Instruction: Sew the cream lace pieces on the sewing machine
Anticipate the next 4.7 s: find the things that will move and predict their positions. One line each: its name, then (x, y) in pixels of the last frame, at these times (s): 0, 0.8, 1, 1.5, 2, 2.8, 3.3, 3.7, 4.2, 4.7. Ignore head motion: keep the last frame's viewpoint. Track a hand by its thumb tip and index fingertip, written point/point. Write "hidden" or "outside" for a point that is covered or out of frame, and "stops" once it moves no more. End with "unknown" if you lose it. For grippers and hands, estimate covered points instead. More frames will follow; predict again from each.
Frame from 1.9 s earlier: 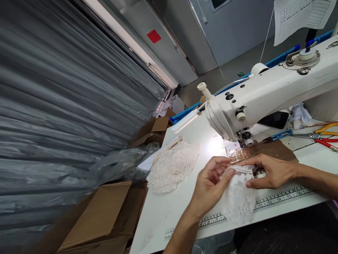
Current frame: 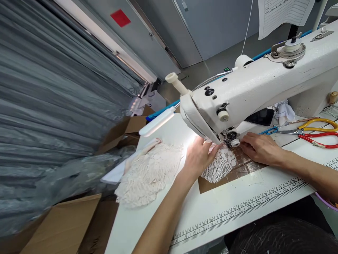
cream lace piece: (220, 165) (218, 154) (216, 153) (217, 152) (221, 160) (220, 156) (218, 152) (218, 151) (215, 147) (215, 147)
left hand: (221, 145)/(218, 146) (229, 163)/(233, 163) (228, 163)/(232, 164) (228, 163)/(234, 164) (218, 155)/(220, 157) (229, 159)/(229, 150) (225, 155)/(227, 147) (225, 156)/(228, 148) (225, 155)/(229, 148) (224, 155)/(228, 151)
right hand: (241, 146)/(243, 148) (241, 162)/(235, 165) (242, 155)/(233, 157) (241, 159)/(231, 160) (243, 159)/(232, 162) (242, 158)/(232, 160) (236, 158)/(227, 157) (236, 158)/(229, 159) (236, 158)/(228, 159) (239, 157)/(231, 157)

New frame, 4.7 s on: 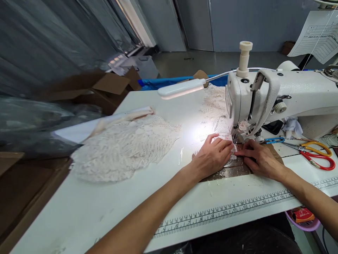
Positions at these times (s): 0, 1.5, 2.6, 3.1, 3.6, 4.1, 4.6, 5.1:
cream lace piece: (222, 140) (220, 135) (221, 135) (222, 136) (216, 136) (215, 130) (215, 129) (218, 133)
blue thread snips: (274, 140) (274, 140) (274, 140) (274, 140) (269, 147) (242, 142) (237, 143) (266, 130)
left hand: (231, 150)/(234, 148) (233, 150)/(235, 148) (234, 148)/(235, 150) (234, 149)/(236, 150) (232, 149)/(238, 153) (231, 142)/(229, 138) (228, 141)/(228, 135) (231, 149)/(231, 149)
right hand: (244, 156)/(234, 154) (249, 147)/(245, 151) (242, 157)/(233, 152) (272, 136)/(263, 133) (265, 146)/(264, 147) (240, 141)/(245, 145) (234, 141)/(238, 141) (255, 138)/(255, 136)

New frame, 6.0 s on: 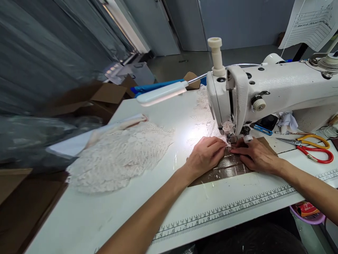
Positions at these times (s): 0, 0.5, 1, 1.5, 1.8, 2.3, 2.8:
left hand: (224, 146)/(227, 147) (228, 148)/(229, 150) (227, 148)/(230, 150) (227, 153)/(228, 154) (226, 153)/(228, 153) (226, 154)/(228, 148) (227, 153)/(227, 148)
right hand: (240, 154)/(228, 151) (240, 151)/(230, 150) (238, 149)/(230, 147) (236, 151)/(229, 149) (235, 153)/(229, 149) (239, 152)/(228, 146) (240, 134)/(243, 144)

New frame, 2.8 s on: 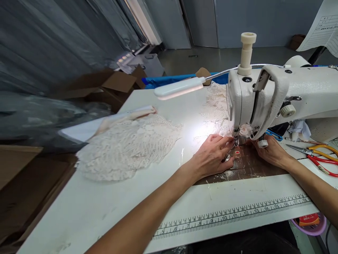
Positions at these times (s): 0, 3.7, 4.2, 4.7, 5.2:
cream lace piece: (218, 130) (223, 135) stops
cream lace piece: hidden (201, 186) (201, 186) (212, 190) (245, 187)
cream lace piece: hidden (194, 203) (188, 205) (184, 195) (184, 195)
left hand: (235, 155)/(234, 149) (193, 159)/(186, 171) (185, 161)/(190, 160) (205, 179)/(208, 170) (138, 131)/(119, 122)

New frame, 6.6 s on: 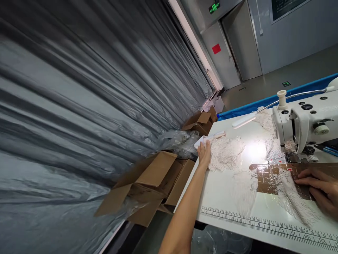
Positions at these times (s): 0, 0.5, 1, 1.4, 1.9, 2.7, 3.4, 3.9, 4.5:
cream lace piece: (293, 198) (293, 195) (295, 190) (299, 191) (289, 190) (280, 185) (279, 173) (280, 175) (278, 172)
left hand: (207, 140)/(200, 141) (217, 133)/(208, 134) (229, 136)/(220, 127) (284, 180)/(279, 180) (269, 171)/(268, 170) (267, 162)/(269, 161) unknown
right hand: (307, 184)/(294, 184) (306, 182)/(293, 183) (314, 173)/(298, 172) (309, 179)/(298, 179) (314, 174)/(308, 172) (293, 177)/(293, 181) (294, 163)/(297, 173) (293, 171)/(289, 168) (296, 166)/(292, 165)

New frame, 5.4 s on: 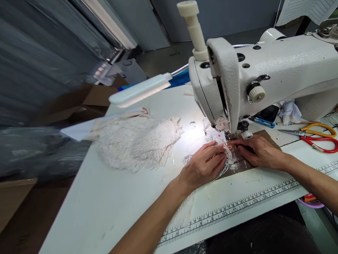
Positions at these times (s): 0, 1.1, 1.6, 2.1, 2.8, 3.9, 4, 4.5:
cream lace piece: (219, 155) (219, 154) (219, 152) (217, 147) (218, 146) (217, 144) (217, 143) (214, 136)
left hand: (224, 157)/(228, 159) (224, 157)/(226, 151) (226, 158)/(226, 150) (224, 152)/(228, 143) (223, 151)/(228, 143) (224, 151)/(229, 142) (223, 150)/(229, 142) (223, 144)/(225, 137)
right hand: (238, 147)/(229, 146) (237, 157)/(227, 158) (237, 158)/(227, 158) (235, 156)/(226, 154) (236, 154)/(226, 153) (238, 153)/(225, 151) (237, 153)/(225, 151) (236, 150)/(224, 144)

